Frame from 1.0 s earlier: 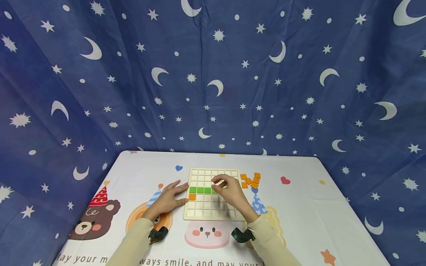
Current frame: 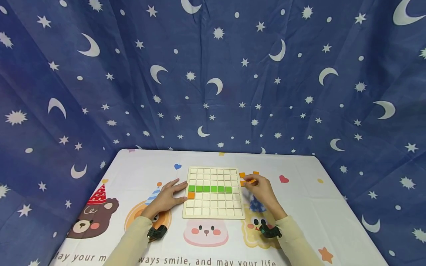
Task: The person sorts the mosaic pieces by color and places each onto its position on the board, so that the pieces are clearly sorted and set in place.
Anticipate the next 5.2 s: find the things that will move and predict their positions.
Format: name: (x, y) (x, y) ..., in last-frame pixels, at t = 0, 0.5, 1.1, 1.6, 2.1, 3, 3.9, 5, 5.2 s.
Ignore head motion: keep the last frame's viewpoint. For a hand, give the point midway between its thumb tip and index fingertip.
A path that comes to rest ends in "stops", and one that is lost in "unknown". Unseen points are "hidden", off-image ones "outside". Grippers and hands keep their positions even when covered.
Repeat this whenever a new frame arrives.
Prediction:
orange square mosaic tile: (253, 184) (253, 184) (253, 183) (254, 184) (254, 184) (254, 184) (246, 182) (222, 187) (218, 187)
right hand: (243, 181) (252, 183) (255, 184) (255, 185) (255, 185) (255, 184) (245, 182) (223, 186) (219, 187)

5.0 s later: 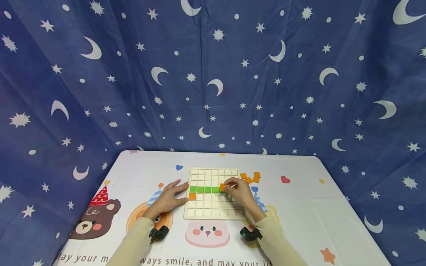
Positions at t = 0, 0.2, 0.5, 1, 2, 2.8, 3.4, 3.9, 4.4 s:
orange square mosaic tile: (223, 188) (219, 188) (213, 188) (203, 191) (200, 196) stops
right hand: (224, 187) (220, 187) (214, 187) (205, 189) (200, 193) (200, 195) (200, 195) (205, 188) (215, 183)

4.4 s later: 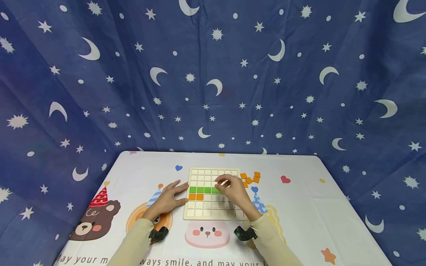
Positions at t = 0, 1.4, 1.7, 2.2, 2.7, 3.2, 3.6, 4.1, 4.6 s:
right hand: (215, 184) (251, 180) (254, 179) (257, 179) (258, 178) (258, 179) (258, 179) (259, 180) (251, 179)

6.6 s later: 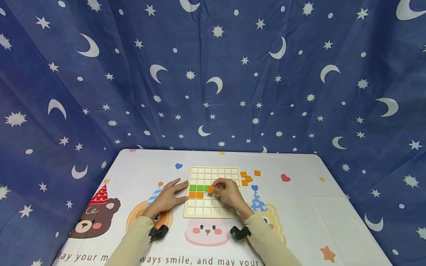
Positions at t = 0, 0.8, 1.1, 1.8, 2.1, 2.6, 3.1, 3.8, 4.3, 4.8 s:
right hand: (211, 189) (208, 193) (208, 193) (208, 191) (214, 187) (228, 180) (243, 176) (257, 172) stops

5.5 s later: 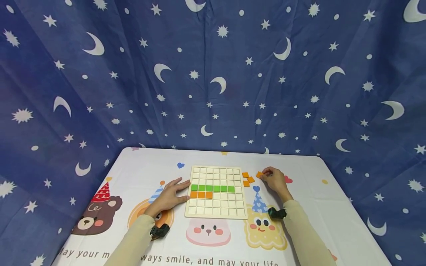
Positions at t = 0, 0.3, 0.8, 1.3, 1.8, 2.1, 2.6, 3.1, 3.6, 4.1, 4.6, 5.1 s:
orange square mosaic tile: (260, 175) (260, 175) (255, 174) (247, 177) (240, 180) (235, 182) (227, 186) (220, 193) (217, 194) stops
right hand: (261, 175) (261, 175) (257, 174) (248, 177) (242, 179) (237, 182) (228, 185) (221, 191) (218, 192) (217, 193) (217, 193) (222, 188)

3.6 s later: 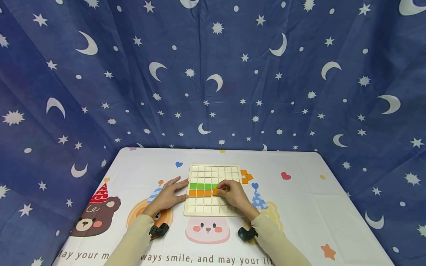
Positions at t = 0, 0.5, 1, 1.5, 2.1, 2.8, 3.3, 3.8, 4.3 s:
right hand: (217, 190) (216, 192) (216, 191) (220, 186) (231, 180) (245, 179) (251, 176) stops

